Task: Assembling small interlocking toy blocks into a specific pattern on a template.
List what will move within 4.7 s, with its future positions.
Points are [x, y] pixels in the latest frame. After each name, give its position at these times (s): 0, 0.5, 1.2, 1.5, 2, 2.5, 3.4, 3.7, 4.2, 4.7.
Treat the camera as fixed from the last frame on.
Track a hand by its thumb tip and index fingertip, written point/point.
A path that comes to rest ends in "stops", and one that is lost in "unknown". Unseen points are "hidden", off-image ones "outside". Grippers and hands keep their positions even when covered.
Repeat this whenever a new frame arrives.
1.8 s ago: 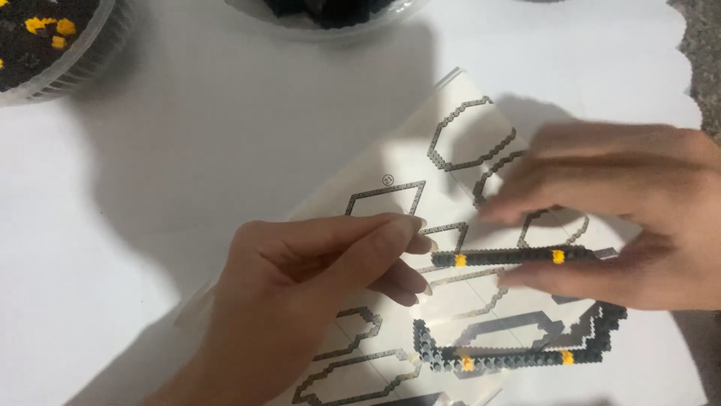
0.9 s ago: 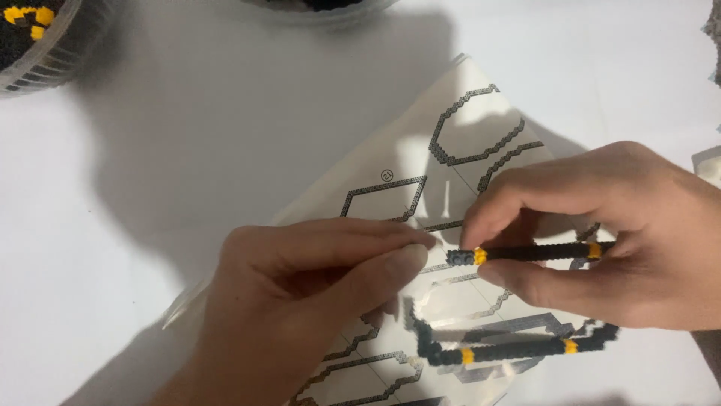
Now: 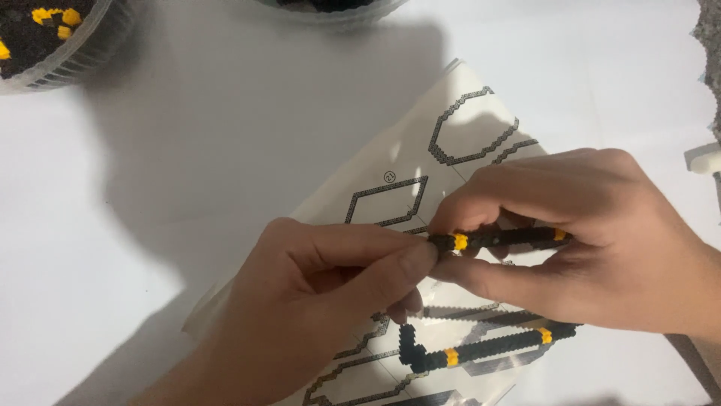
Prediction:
black and yellow block frame: [500, 347] [492, 345] [492, 353] [490, 351] [488, 349] [489, 342] [485, 338] [490, 331] [508, 334] [508, 339]
left hand: [422, 259]/[448, 265] [415, 244]/[440, 271] [409, 240]/[432, 268] [407, 243]/[433, 263] [409, 243]/[434, 261] [406, 241]/[434, 254] [417, 245]/[430, 246] [402, 231]/[423, 243] [364, 207]/[402, 222] [406, 245]/[422, 225]
right hand: [427, 259]/[458, 255] [445, 248]/[440, 235] [463, 254]/[450, 237] [454, 258]/[452, 243] [453, 259]/[449, 247] [442, 248]/[432, 240] [437, 256]/[430, 227] [444, 247]/[441, 223] [453, 240]/[454, 228] [446, 247]/[482, 226]

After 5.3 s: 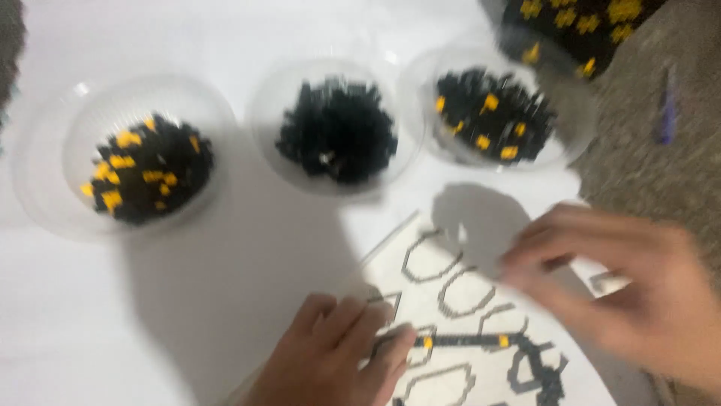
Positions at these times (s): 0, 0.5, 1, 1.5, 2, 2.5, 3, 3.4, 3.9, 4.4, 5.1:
black and yellow block frame: [537, 363] [537, 363] [537, 363] [537, 363] [537, 363] outside outside outside outside outside outside
small black block: hidden hidden hidden [456, 324] [419, 320] [390, 318] [393, 327] [397, 343] stops
left hand: [407, 339]/[405, 335] [408, 353]/[410, 344] [411, 363]/[413, 341] [401, 342]/[416, 349] [396, 335]/[413, 339] [377, 313]/[389, 355] [378, 320]/[400, 344] [387, 335]/[402, 360] stops
right hand: [513, 283]/[506, 276] [505, 121]/[497, 118] [503, 125]/[506, 115] [450, 312]/[462, 300] [416, 349]/[415, 314] [441, 345]/[439, 337] [437, 345]/[417, 343] [427, 332]/[408, 342] [415, 337]/[397, 338] [416, 339]/[398, 338] [409, 346]/[401, 347]

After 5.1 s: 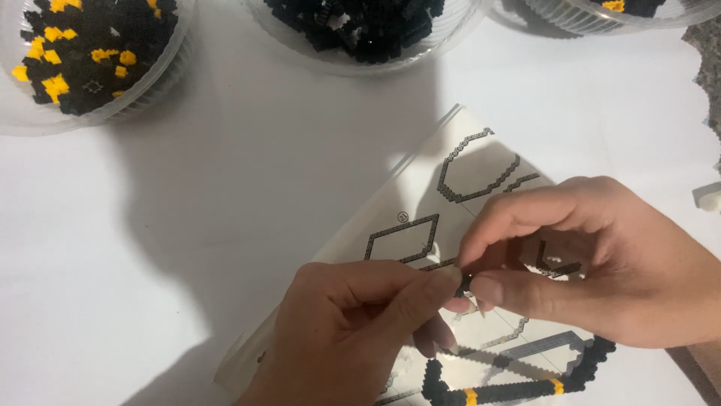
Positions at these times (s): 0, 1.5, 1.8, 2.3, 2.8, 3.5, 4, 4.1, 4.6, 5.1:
black and yellow block frame: [515, 392] [507, 397] [510, 400] [505, 394] [531, 388] [555, 380] [542, 389] stops
small black block: [463, 285] [465, 290] [480, 289] [470, 283] [477, 287] [454, 290] [460, 286] stops
left hand: [449, 277]/[467, 309] [452, 278]/[472, 307] [450, 278]/[464, 318] [461, 296]/[466, 282] [456, 290]/[453, 315] [449, 273]/[432, 275] [453, 280]/[436, 291] [453, 280]/[437, 291] [447, 279]/[437, 296] [444, 274]/[441, 297]
right hand: [474, 289]/[461, 290] [478, 282]/[468, 299] [499, 292]/[463, 286] [501, 300]/[460, 276] [501, 295]/[484, 278] [491, 289]/[513, 282] [501, 298]/[516, 283] [502, 285]/[517, 279] [490, 274]/[518, 278] [480, 268]/[532, 278]

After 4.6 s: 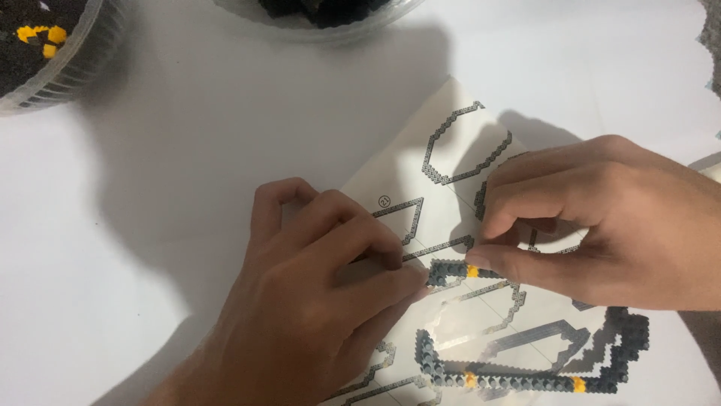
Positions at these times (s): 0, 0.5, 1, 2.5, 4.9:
left hand: [418, 268]/[407, 287] [415, 262]/[410, 289] [407, 255]/[406, 289] [417, 261]/[409, 291] [410, 221]/[414, 181]
right hand: [469, 259]/[499, 262] [458, 254]/[515, 261] [473, 290]/[496, 265] [453, 285]/[498, 259] unknown

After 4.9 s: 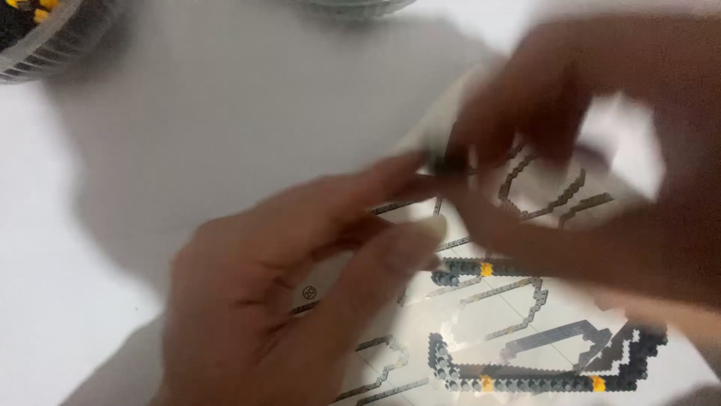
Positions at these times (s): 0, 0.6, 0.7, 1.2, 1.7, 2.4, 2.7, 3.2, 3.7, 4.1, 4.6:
black and yellow block frame: [543, 386] [543, 386] [543, 386] [576, 382] [577, 389] [557, 394] [557, 395] [563, 397] [564, 399] [557, 400] [557, 404]
small black block: [444, 277] [444, 277] [444, 277] [472, 291] [494, 309] hidden hidden hidden hidden hidden hidden
long black block: hidden [380, 232] [374, 227] [408, 251] [445, 289] [464, 309] stops
left hand: [430, 239]/[434, 196] [411, 248]/[424, 223] [393, 248]/[415, 213] [434, 284]/[428, 244] [464, 326]/[464, 294] [479, 341]/[482, 323] [479, 341]/[481, 323] [477, 340]/[481, 325] [479, 340]/[482, 318] [481, 340]/[486, 320] [478, 340]/[477, 305]

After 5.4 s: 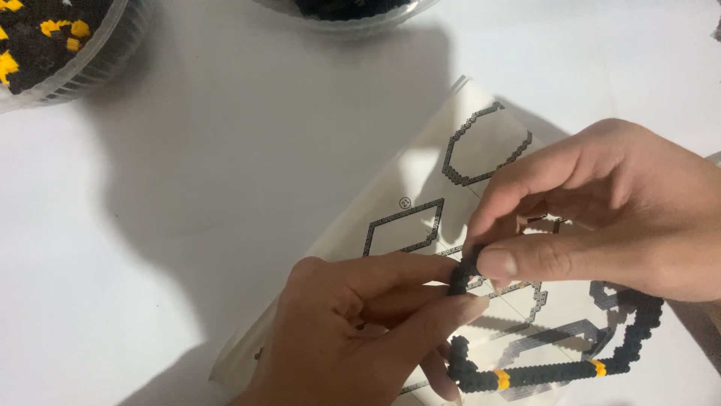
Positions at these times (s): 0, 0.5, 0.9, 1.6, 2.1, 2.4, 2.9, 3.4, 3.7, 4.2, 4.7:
black and yellow block frame: [551, 374] [551, 371] [554, 384] [554, 381] [554, 382] [555, 386] [549, 378] [541, 376] [537, 377] [539, 379] [550, 400]
long black block: [460, 281] [459, 277] [456, 273] [458, 273] [459, 272] [458, 268] [457, 270] [465, 271] [465, 263] [466, 263] hidden
left hand: [475, 308]/[478, 277] [475, 299]/[492, 286] [472, 291]/[466, 327] [474, 291]/[448, 346] [469, 290]/[472, 329] [471, 287]/[489, 301] [471, 293]/[484, 312] [481, 298]/[493, 275] [477, 295]/[480, 272] [469, 289]/[471, 272] [462, 279]/[473, 287]
right hand: [488, 269]/[466, 259] [488, 271]/[463, 255] [479, 261]/[454, 267] [480, 265]/[462, 262] [480, 265]/[462, 265] [476, 267]/[459, 272] [469, 268]/[460, 283] [512, 265]/[481, 277] [504, 265]/[487, 275] [505, 267]/[477, 266] [486, 276]/[473, 297]

